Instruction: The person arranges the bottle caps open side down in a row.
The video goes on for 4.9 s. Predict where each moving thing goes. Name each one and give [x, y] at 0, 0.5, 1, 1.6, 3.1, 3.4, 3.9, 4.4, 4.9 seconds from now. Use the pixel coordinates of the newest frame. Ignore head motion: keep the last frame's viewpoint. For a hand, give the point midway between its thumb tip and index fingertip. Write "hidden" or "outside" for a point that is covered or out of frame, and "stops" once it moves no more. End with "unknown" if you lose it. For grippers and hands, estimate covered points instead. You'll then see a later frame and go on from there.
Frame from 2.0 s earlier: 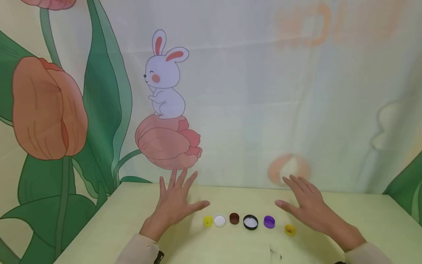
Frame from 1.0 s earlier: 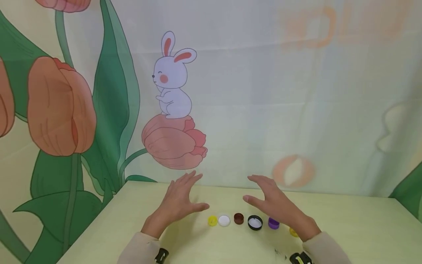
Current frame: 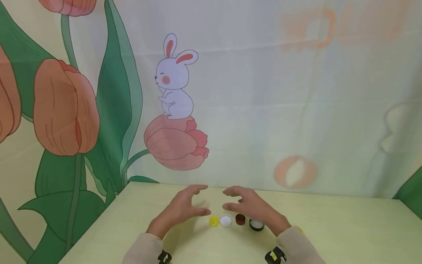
light yellow bottle cap: [214, 221] [214, 221] [214, 221] [214, 220] [215, 209] [213, 207] [214, 205] stops
left hand: [209, 194] [212, 201] [212, 208] [212, 213] [213, 204] [212, 203] [211, 202] [213, 202] [214, 200]
right hand: [222, 194] [217, 202] [214, 208] [216, 213] [215, 203] [215, 202] [217, 202] stops

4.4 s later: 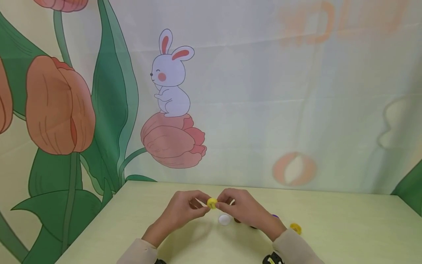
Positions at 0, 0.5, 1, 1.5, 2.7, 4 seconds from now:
light yellow bottle cap: [212, 203] [213, 203] [212, 204] [212, 203] [209, 218] [201, 237]
left hand: [211, 200] [212, 198] [212, 200] [213, 200] [210, 214] [200, 230]
right hand: [216, 200] [217, 199] [216, 200] [215, 200] [212, 213] [206, 230]

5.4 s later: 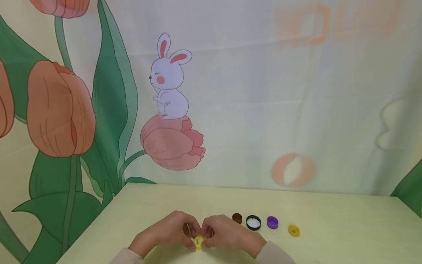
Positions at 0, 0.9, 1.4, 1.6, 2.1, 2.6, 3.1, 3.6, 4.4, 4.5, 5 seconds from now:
white bottle cap: [223, 221] [223, 221] [223, 221] [223, 221] [223, 221] [223, 221] [222, 220] [222, 219] [219, 210] [218, 209] [218, 205]
left hand: [199, 232] [208, 208] [215, 204] [217, 206] [217, 209] [219, 212] [219, 213] [219, 213] [216, 204] [215, 203] [214, 199]
right hand: [204, 232] [212, 209] [218, 203] [219, 202] [219, 205] [221, 211] [223, 213] [223, 214] [219, 205] [218, 204] [219, 200]

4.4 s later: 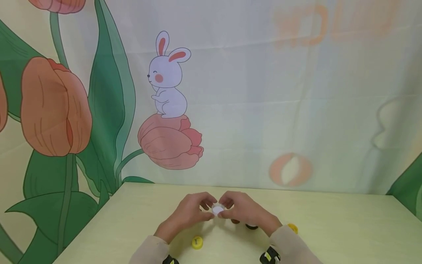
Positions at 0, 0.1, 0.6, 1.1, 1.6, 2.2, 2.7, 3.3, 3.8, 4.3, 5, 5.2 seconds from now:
white bottle cap: [218, 210] [217, 208] [217, 204] [217, 201] [216, 199] [217, 199] [217, 198] [218, 198] [217, 204] [222, 219] [221, 235] [220, 236]
left hand: [215, 204] [214, 203] [213, 199] [212, 196] [213, 196] [215, 194] [216, 194] [217, 195] [216, 200] [220, 215] [218, 230] [219, 230]
right hand: [218, 205] [217, 203] [217, 199] [218, 198] [220, 196] [221, 196] [219, 192] [219, 195] [218, 201] [223, 215] [223, 230] [224, 231]

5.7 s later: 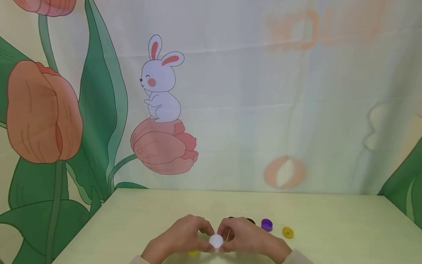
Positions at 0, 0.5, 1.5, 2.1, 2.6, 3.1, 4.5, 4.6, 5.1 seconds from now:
white bottle cap: [216, 241] [216, 244] [214, 251] stops
left hand: [214, 235] [213, 238] [210, 243] [213, 239] [217, 227] [225, 215] [229, 218] stops
right hand: [219, 236] [220, 238] [219, 243] [220, 240] [222, 226] [228, 214] stops

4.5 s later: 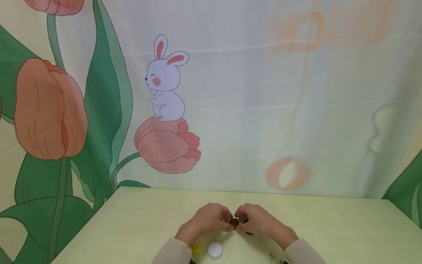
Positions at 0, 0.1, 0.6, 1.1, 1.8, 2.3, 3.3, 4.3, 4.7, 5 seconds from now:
brown bottle cap: [234, 223] [234, 223] [233, 220] [232, 213] [232, 210] [233, 208] [232, 209] [233, 214] [233, 221] [235, 231]
left hand: [231, 218] [231, 218] [230, 216] [229, 207] [228, 204] [228, 203] [231, 204] [231, 210] [231, 218] [231, 226]
right hand: [234, 217] [234, 217] [232, 216] [230, 208] [230, 205] [233, 205] [233, 204] [232, 211] [232, 219] [232, 226]

